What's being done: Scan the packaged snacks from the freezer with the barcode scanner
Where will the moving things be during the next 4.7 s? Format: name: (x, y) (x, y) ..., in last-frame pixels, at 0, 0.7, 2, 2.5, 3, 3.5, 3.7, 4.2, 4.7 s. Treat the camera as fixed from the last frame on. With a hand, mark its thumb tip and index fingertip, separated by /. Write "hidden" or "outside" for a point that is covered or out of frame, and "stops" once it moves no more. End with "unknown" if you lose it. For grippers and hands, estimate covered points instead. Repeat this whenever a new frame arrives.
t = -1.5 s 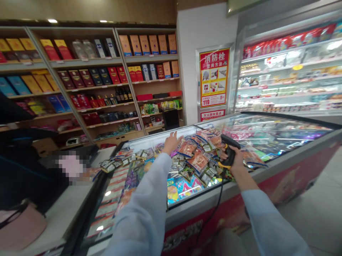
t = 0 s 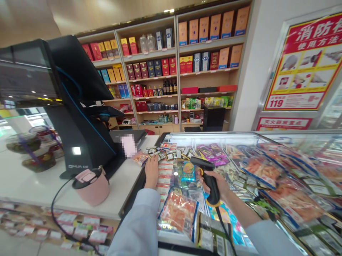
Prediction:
black and yellow barcode scanner: (209, 178) (210, 179) (210, 180) (281, 169) outside outside outside outside (230, 163)
small green snack packet: (159, 154) (165, 155) (174, 158) (201, 151) (261, 158) (277, 170) stops
left hand: (154, 162)/(157, 156) (168, 165)/(158, 156) (173, 163)/(170, 153) (200, 158)/(195, 143) (269, 164)/(256, 150) (270, 163)/(261, 159) (270, 163)/(261, 159) (242, 147)/(236, 144) (173, 146)/(174, 146)
right hand: (204, 172)/(201, 175) (206, 172)/(201, 174) (204, 175)/(201, 176) (278, 164)/(266, 163) outside outside outside outside (229, 159)/(224, 158)

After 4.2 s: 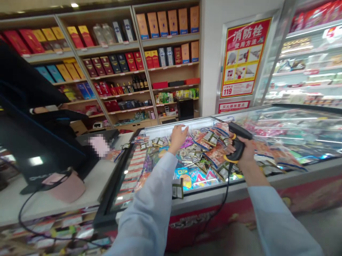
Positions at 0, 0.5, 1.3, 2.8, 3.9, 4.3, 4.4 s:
black and yellow barcode scanner: (238, 141) (178, 139) (168, 150) (167, 151) (164, 155) stops
left hand: (187, 127)/(185, 126) (139, 137)/(141, 137) (144, 150)/(145, 144) (138, 147)/(136, 149) (140, 149)/(138, 147) stops
right hand: (237, 137)/(232, 138) (177, 137)/(175, 137) (166, 147)/(165, 149) (165, 147)/(163, 150) (161, 152)/(161, 154) stops

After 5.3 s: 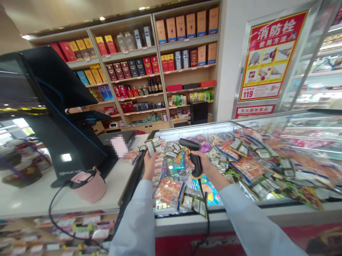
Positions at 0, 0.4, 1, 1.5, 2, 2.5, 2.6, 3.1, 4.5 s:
black and yellow barcode scanner: (194, 156) (245, 148) (312, 175) (313, 176) (312, 171) (213, 147) (201, 151) (196, 159) (195, 160)
small green snack packet: (153, 146) (195, 138) (233, 136) (235, 138) (241, 148) stops
small green snack packet: (171, 154) (171, 154) (171, 154) (171, 154) (171, 154) (171, 154) (171, 154) (172, 157) (171, 171)
left hand: (159, 150)/(156, 148) (199, 146)/(194, 141) (239, 140)/(233, 138) (241, 141)/(233, 140) (209, 133)/(203, 131) (164, 155)/(162, 153) (167, 157)/(165, 153) (178, 162)/(177, 158) (171, 166)/(165, 162)
right hand: (192, 152)/(188, 155) (245, 145)/(237, 143) (314, 173)/(303, 169) (314, 174)/(302, 171) (314, 168)/(303, 165) (210, 146)/(207, 146) (199, 150)/(197, 150) (192, 155)/(191, 158) (191, 157)/(189, 159)

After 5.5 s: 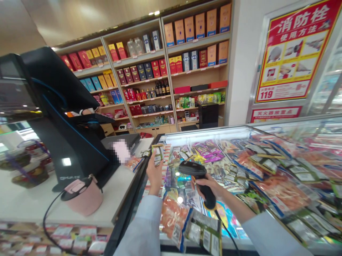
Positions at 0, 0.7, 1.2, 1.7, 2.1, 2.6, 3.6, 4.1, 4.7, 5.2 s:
black and yellow barcode scanner: (200, 181) (201, 181) (219, 170) (312, 200) outside outside (211, 174) (203, 174) (203, 175) (196, 180)
small green snack packet: (158, 153) (157, 153) (155, 151) (217, 170) (249, 195) (248, 193) hidden hidden hidden hidden
small green snack packet: (185, 154) (185, 154) (185, 154) (185, 154) (185, 154) (185, 154) (185, 154) (183, 152) (170, 158) (161, 159)
left hand: (161, 160)/(154, 150) (162, 159)/(154, 150) (159, 158)/(151, 148) (223, 181)/(218, 161) (249, 198)/(246, 181) (248, 201)/(244, 181) (168, 173)/(167, 168) (185, 155)/(180, 150) (170, 163)/(168, 151) (160, 165)/(152, 153)
right hand: (196, 181)/(194, 180) (196, 180)/(194, 182) (215, 168)/(209, 172) (305, 189)/(289, 187) outside outside/(336, 209) (208, 171)/(204, 173) (201, 168)/(198, 169) (199, 167)/(196, 170) (194, 172)/(187, 175)

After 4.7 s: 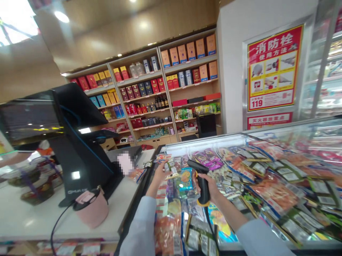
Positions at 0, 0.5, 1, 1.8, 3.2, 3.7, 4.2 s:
black and yellow barcode scanner: (201, 180) (195, 185) (196, 189) (201, 185) (324, 210) (274, 212) (212, 227)
small green snack packet: (171, 167) (163, 168) (164, 171) (163, 169) (242, 196) (230, 200) (230, 200)
left hand: (171, 172)/(169, 161) (162, 173)/(155, 163) (165, 175)/(154, 165) (164, 174)/(155, 165) (241, 205)/(229, 180) (175, 196)/(171, 172) outside/(161, 212)
right hand: (198, 173)/(195, 176) (192, 177)/(187, 180) (195, 185)/(185, 183) (202, 179)/(190, 177) (329, 205)/(308, 203) (279, 208)/(257, 199) (212, 218)/(199, 210)

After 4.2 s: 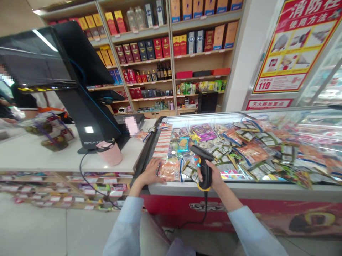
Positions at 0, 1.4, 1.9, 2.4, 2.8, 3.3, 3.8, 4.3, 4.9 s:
black and yellow barcode scanner: (204, 166) (208, 170) (211, 167) (268, 163) (282, 164) (282, 164) (288, 171) (220, 163) (210, 165)
orange snack packet with blue edges: (170, 170) (168, 142) (166, 142) (203, 141) (222, 151) (225, 151) stops
large green snack packet: (191, 171) (191, 171) (191, 171) (191, 171) (191, 171) (191, 171) (193, 171) (194, 171) (169, 160)
left hand: (164, 183)/(164, 160) (170, 149)/(161, 147) (167, 147)/(157, 146) (208, 147)/(193, 136) (220, 151)/(212, 140) (223, 156)/(217, 144) (207, 149)/(196, 136) (196, 180)/(182, 158) (170, 167)/(164, 152)
right hand: (205, 160)/(196, 157) (209, 167)/(202, 169) (215, 165)/(207, 166) (275, 165)/(262, 161) (290, 163)/(277, 159) (290, 163)/(279, 159) (298, 167)/(284, 163) (224, 160)/(215, 158) (210, 160)/(205, 159)

